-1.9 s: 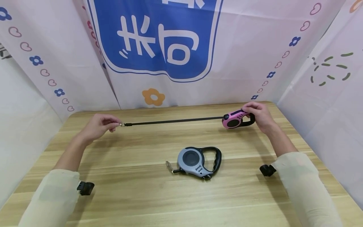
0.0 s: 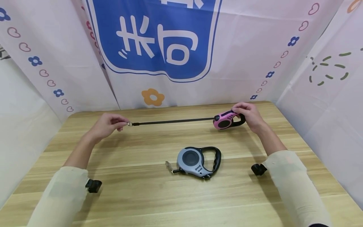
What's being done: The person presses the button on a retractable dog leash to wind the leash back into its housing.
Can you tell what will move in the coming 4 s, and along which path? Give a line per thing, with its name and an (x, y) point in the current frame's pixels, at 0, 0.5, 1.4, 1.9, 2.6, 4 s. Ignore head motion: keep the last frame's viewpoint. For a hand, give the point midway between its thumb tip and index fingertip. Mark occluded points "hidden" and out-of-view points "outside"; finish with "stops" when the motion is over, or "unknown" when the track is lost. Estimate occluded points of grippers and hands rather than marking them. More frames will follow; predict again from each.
pink retractable dog leash: (228, 120) (225, 120) (223, 120) (221, 121) (219, 121) (217, 122)
left hand: (123, 124) (125, 124) (130, 123) (133, 123) (134, 124) (139, 124)
right hand: (227, 109) (224, 110) (222, 110) (220, 111) (218, 111) (216, 112)

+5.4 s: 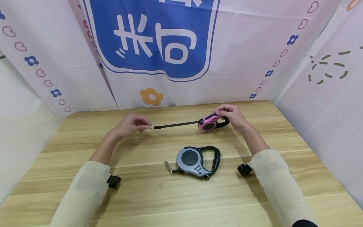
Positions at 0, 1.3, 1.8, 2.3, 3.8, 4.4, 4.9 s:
pink retractable dog leash: (213, 122) (210, 122) (209, 122) (207, 122) (206, 123) stops
left hand: (145, 127) (148, 129) (149, 128) (150, 127) (155, 128) (159, 127) (161, 126)
right hand: (211, 112) (209, 112) (207, 112) (206, 112) (203, 113) stops

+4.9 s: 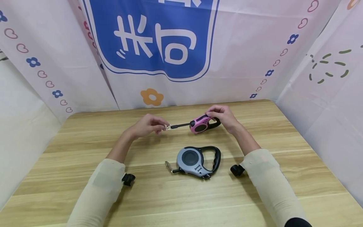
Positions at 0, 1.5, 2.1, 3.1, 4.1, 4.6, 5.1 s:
left hand: (161, 127) (167, 126) (168, 126) (169, 127) (171, 127) (170, 128) (166, 128)

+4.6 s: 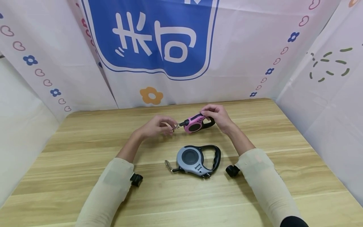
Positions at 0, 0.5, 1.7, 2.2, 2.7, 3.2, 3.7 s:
pink retractable dog leash: (198, 123) (197, 122) (193, 119) (193, 121) (193, 127) (194, 130) (194, 131)
left hand: (170, 127) (165, 127) (152, 128) (148, 130) (145, 131) (139, 128) (135, 126)
right hand: (196, 113) (196, 111) (193, 110) (194, 117) (194, 129) (194, 135) (193, 134)

